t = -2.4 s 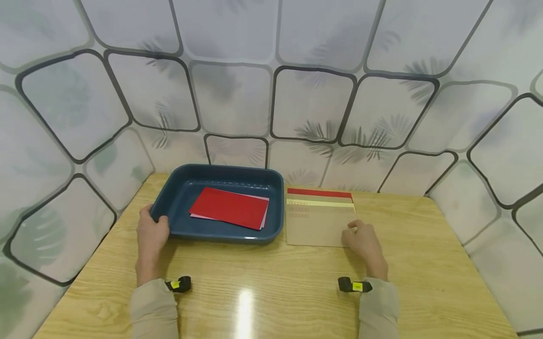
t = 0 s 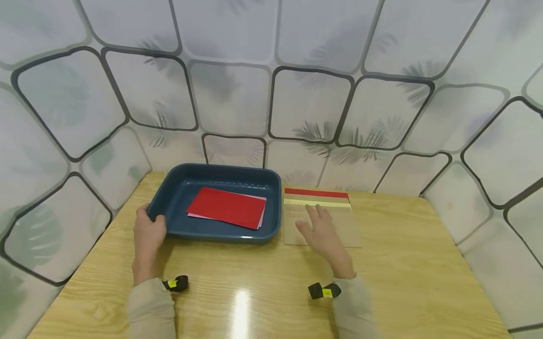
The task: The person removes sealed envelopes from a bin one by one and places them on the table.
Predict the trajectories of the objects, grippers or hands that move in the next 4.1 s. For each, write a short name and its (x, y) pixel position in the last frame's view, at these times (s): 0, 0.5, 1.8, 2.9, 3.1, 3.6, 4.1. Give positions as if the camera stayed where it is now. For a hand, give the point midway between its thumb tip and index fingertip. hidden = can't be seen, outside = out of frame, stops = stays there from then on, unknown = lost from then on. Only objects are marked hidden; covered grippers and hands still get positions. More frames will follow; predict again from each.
right hand: (303, 214) (272, 216) (250, 219) (249, 222) (248, 223) (247, 220) (245, 217)

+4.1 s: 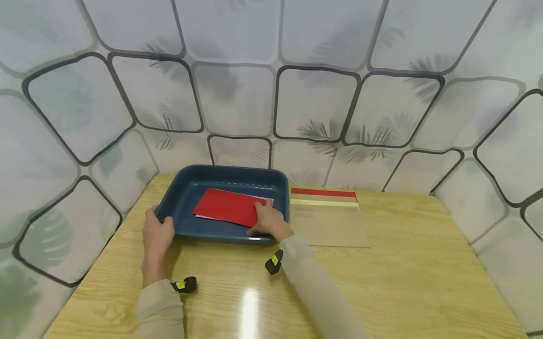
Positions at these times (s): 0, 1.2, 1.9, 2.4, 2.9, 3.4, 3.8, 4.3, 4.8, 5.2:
right hand: (251, 218) (251, 216) (252, 218) (258, 223) (255, 219) (255, 212) (259, 216) (261, 204) stops

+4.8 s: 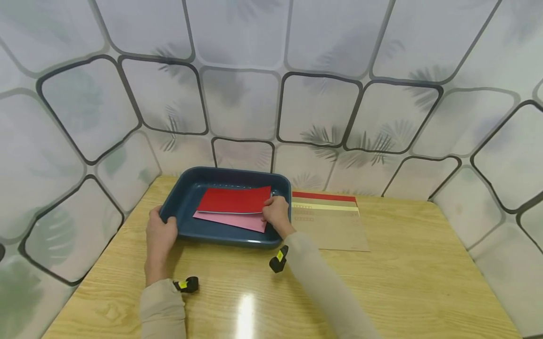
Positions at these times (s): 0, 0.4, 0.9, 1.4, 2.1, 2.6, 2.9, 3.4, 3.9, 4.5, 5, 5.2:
red envelope: (234, 201) (233, 200) (232, 200) (229, 200) (224, 205) (221, 206) (222, 206) (232, 204) (239, 204) (247, 199) (261, 205) (267, 203)
right hand: (265, 207) (262, 207) (259, 206) (257, 202) (255, 206) (252, 204) (254, 202) (264, 200) (270, 200) (284, 202) (298, 209) (305, 209)

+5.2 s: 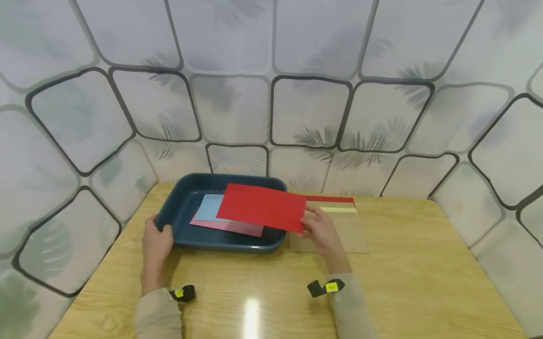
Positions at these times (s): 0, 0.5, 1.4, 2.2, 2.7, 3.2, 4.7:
red envelope: (262, 207) (287, 204) (336, 226) (329, 241) stops
right hand: (300, 212) (324, 211) (374, 224) (368, 234) stops

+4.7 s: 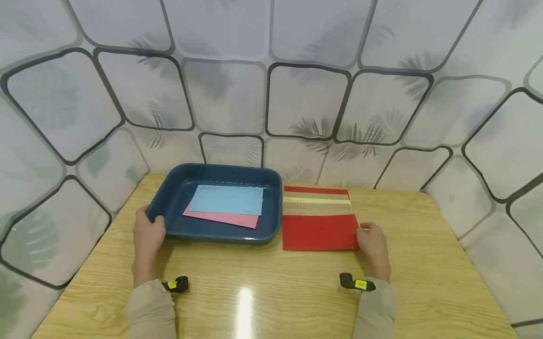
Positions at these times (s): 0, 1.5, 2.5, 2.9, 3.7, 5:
right hand: (361, 227) (358, 224) (321, 207) unknown

